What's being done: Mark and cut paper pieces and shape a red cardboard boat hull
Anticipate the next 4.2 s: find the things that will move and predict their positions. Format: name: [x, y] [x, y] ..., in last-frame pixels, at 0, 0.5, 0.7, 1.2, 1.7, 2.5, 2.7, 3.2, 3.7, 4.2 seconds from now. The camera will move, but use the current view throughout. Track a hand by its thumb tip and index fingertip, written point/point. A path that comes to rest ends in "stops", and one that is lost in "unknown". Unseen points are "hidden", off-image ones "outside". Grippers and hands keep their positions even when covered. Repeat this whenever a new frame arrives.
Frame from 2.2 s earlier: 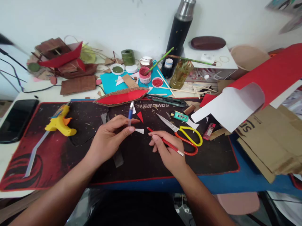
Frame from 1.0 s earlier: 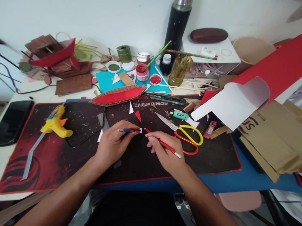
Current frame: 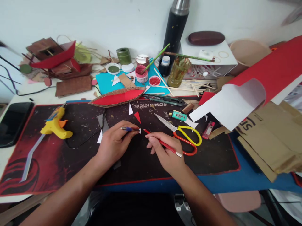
blue ballpoint pen: [128, 129] [129, 134] [129, 137] [126, 137] stops
red pencil with eraser: [163, 143] [164, 134] [161, 135] [160, 137] stops
right hand: [151, 138]/[145, 139] [151, 130]/[145, 132] [150, 130]/[144, 134] [148, 132]/[142, 134] [148, 132]/[141, 135] [148, 133]/[142, 137] stops

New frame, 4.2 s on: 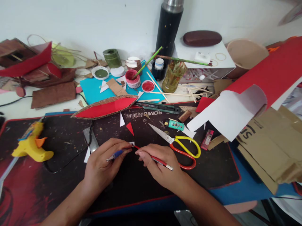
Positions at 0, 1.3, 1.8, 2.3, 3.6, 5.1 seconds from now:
blue ballpoint pen: [118, 154] [113, 151] [113, 152] [113, 152] [114, 154] [130, 167]
red pencil with eraser: [153, 158] [149, 167] [149, 168] [151, 165] [152, 165] [141, 126]
right hand: [141, 152]/[135, 158] [136, 161]/[131, 162] [135, 162]/[132, 161] [138, 159]/[134, 161] [139, 159]/[134, 161] [125, 124]/[131, 139]

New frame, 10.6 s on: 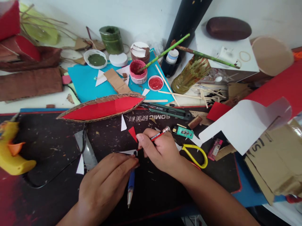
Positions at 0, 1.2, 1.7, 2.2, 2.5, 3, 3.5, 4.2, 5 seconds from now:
blue ballpoint pen: [131, 185] [130, 180] [131, 167] hidden hidden hidden [134, 154] stops
red pencil with eraser: [154, 138] [155, 138] [165, 163] [156, 190] [153, 187] [158, 179] [168, 200] [143, 205] [142, 202]
small white paper triangle: [129, 152] [129, 152] [129, 152] [131, 152] [133, 153] [136, 153] [134, 160] stops
left hand: [128, 164]/[137, 162] [129, 163]/[137, 163] [130, 161]/[138, 160] [127, 163]/[135, 163] [130, 167]/[136, 160] [137, 167]/[137, 162] [138, 160]/[135, 157] stops
right hand: [137, 135]/[141, 150] [137, 136]/[139, 150] [148, 157]/[139, 157] [127, 200]/[125, 182] [126, 195]/[125, 178] [133, 182]/[133, 170] [152, 193]/[148, 195] [122, 203]/[123, 195] [125, 198]/[128, 193]

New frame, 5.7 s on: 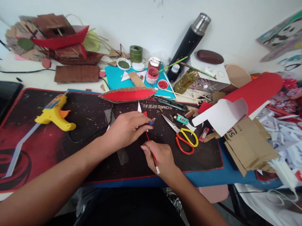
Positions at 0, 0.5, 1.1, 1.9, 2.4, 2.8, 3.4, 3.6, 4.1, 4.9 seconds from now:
right hand: [144, 146]/[142, 152] [142, 146]/[143, 152] [142, 146]/[143, 152] [143, 146]/[144, 152] [145, 145]/[145, 152] [147, 146]/[145, 152] [147, 145]/[145, 152] [147, 145]/[146, 153] [148, 145]/[146, 153] [150, 145]/[148, 152]

